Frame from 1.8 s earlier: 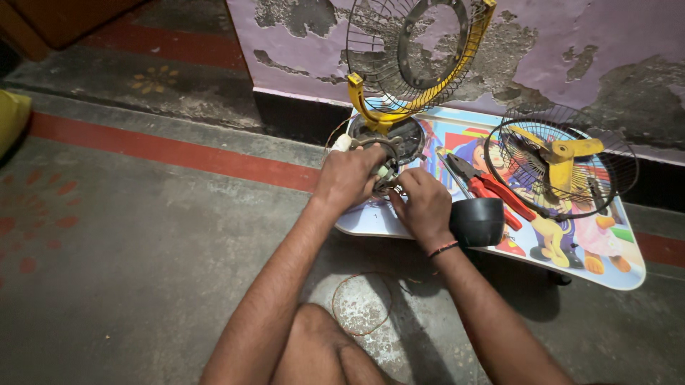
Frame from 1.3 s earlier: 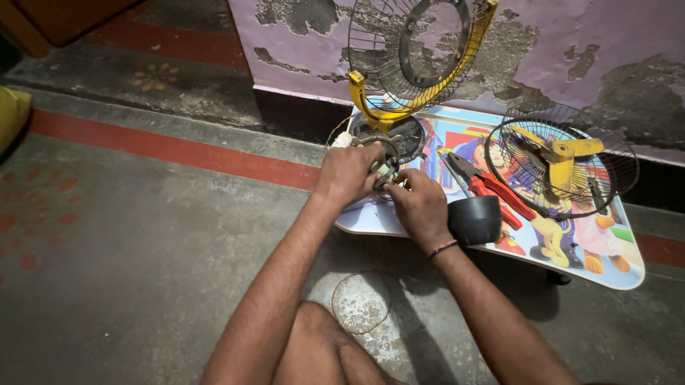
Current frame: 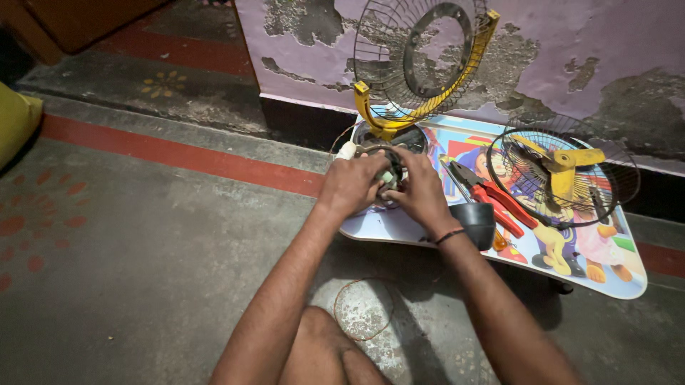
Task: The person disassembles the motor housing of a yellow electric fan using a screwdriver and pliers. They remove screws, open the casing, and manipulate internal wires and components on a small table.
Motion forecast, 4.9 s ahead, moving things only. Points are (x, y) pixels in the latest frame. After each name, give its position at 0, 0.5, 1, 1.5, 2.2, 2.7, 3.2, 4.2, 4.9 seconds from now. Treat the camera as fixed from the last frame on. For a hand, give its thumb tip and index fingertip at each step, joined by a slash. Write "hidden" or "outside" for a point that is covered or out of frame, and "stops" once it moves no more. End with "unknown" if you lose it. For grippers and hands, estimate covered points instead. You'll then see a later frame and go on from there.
black plastic motor cover: (474, 225) (474, 225) (476, 228) (469, 228) (413, 214) (394, 198) (382, 189) (381, 179) (384, 175)
metal fan motor with wires: (385, 174) (388, 176) (387, 174) (388, 177) (387, 175) (380, 165) (370, 167) hidden hidden
left hand: (379, 182)/(382, 165) (384, 183)/(381, 165) (381, 182)/(381, 166) (382, 184)/(380, 167) (386, 184)/(380, 167) (378, 181)/(379, 165) (355, 174)/(371, 153) (361, 172)/(356, 162) (399, 197)/(375, 136)
right hand: (387, 195)/(394, 148) (396, 195)/(396, 148) (454, 238)/(510, 194) (451, 245)/(491, 198) (403, 240)/(431, 187) (386, 225)/(411, 176) (378, 216)/(399, 165) (377, 208)/(395, 165) (376, 205)/(395, 164)

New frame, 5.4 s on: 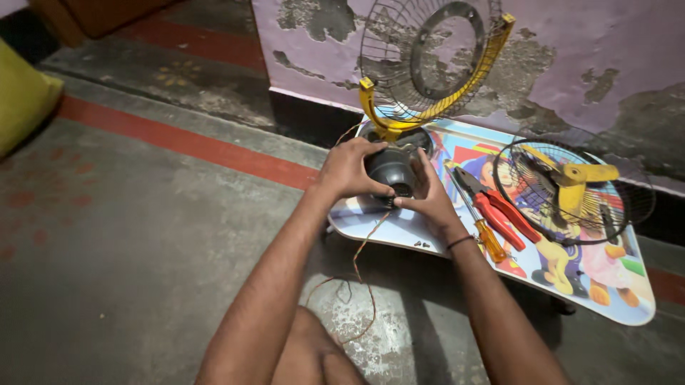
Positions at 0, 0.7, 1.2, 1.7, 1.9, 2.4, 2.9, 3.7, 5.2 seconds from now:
left hand: (388, 194)/(384, 144) (386, 196)/(384, 148) (387, 197)/(385, 149) (389, 198)/(387, 149) (389, 199)/(387, 150) (392, 198)/(384, 149) (394, 198)/(385, 148) (404, 196)/(387, 149) (404, 196)/(387, 149)
right hand: (397, 205)/(419, 150) (394, 202)/(413, 156) (394, 200)/(415, 158) (394, 203)/(409, 160) (396, 204)/(408, 161) (406, 205)/(405, 199) (415, 207)/(412, 201) (409, 203)/(408, 199) (410, 198)/(412, 199)

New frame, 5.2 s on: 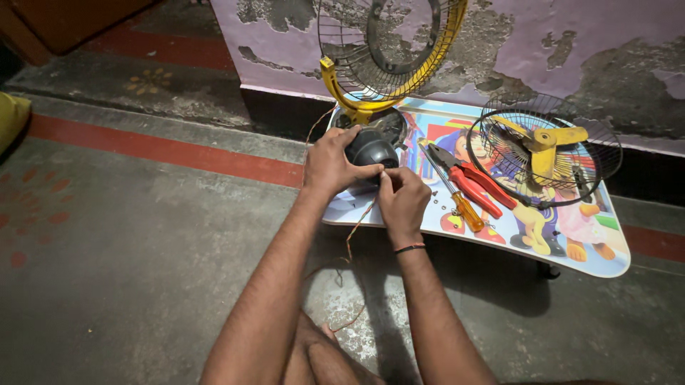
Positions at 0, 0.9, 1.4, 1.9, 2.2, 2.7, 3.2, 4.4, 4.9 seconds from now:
black plastic motor cover: (371, 152) (376, 150) (376, 149) (377, 151) (378, 152) (385, 157) (378, 159) stops
orange-handled screwdriver: (457, 197) (457, 197) (457, 197) (457, 197) (461, 193) (469, 187) (518, 203) (478, 211) (473, 213)
left hand: (378, 171)/(356, 126) (386, 176)/(355, 126) (383, 179)/(356, 124) (381, 180)/(356, 125) (382, 178)/(356, 125) (384, 177)/(376, 124) (376, 176)/(371, 133) stops
right hand: (384, 172)/(387, 173) (392, 168)/(395, 164) (392, 168)/(397, 166) (388, 166)/(384, 175) (431, 182)/(437, 176) (487, 192)/(489, 193) (521, 203)/(529, 189) (488, 217)/(507, 215) (480, 225)/(498, 225)

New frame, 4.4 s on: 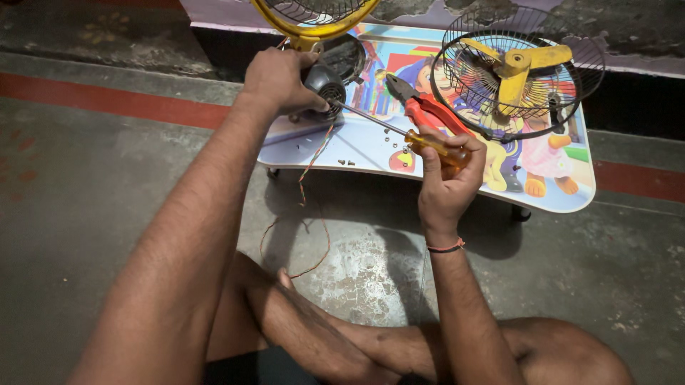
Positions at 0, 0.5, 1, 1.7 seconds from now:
right hand: (427, 146)/(448, 142) (420, 157)/(437, 155) (417, 158)/(433, 157) (409, 160)/(415, 146)

